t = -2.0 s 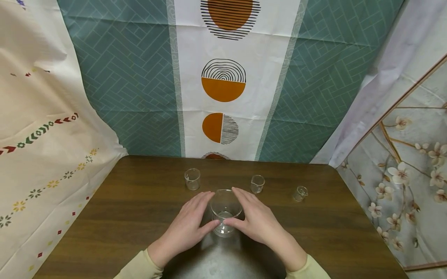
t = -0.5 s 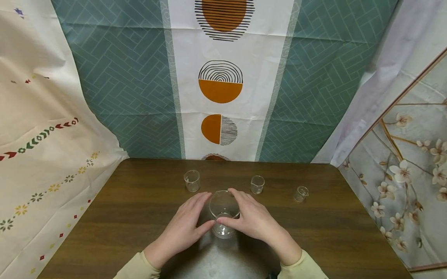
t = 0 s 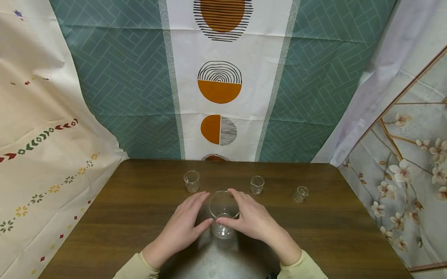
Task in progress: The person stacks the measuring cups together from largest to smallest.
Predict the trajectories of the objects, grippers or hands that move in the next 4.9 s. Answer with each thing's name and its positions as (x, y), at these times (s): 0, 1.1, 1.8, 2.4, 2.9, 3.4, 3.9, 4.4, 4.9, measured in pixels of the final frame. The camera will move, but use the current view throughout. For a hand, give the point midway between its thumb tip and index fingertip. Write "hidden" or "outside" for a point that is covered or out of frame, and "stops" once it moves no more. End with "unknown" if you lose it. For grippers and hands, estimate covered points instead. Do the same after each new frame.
left hand: (208, 208) (208, 208) (204, 206) (195, 200) (191, 199) (187, 198) (185, 199) (185, 194) (185, 188)

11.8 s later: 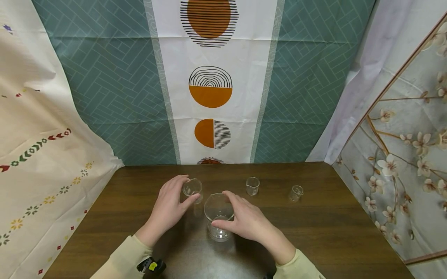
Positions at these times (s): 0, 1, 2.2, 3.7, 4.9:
medium clear glass beaker: (192, 191) (196, 190) (203, 194) (211, 203) (215, 207)
left hand: (192, 189) (196, 189) (203, 192) (212, 202) (215, 205)

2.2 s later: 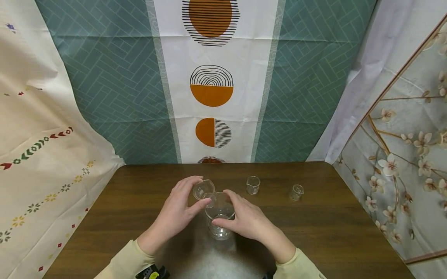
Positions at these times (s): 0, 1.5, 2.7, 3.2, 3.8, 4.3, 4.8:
medium clear glass beaker: (204, 192) (212, 201) (215, 205) (216, 205) (217, 205) stops
left hand: (204, 191) (212, 201) (216, 204) (217, 204) (216, 207) stops

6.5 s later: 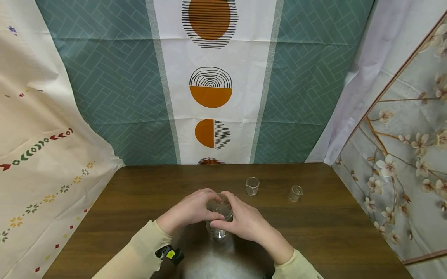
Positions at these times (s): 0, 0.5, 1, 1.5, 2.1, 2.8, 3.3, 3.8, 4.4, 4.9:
medium clear glass beaker: (221, 214) (220, 219) (220, 224) stops
left hand: (220, 213) (220, 213) (218, 209) (215, 206) (213, 203) (215, 206) (216, 209) stops
right hand: (214, 209) (214, 209) (213, 210) (214, 209) (214, 209) (224, 208) (228, 207) (238, 202) (250, 196) (252, 189)

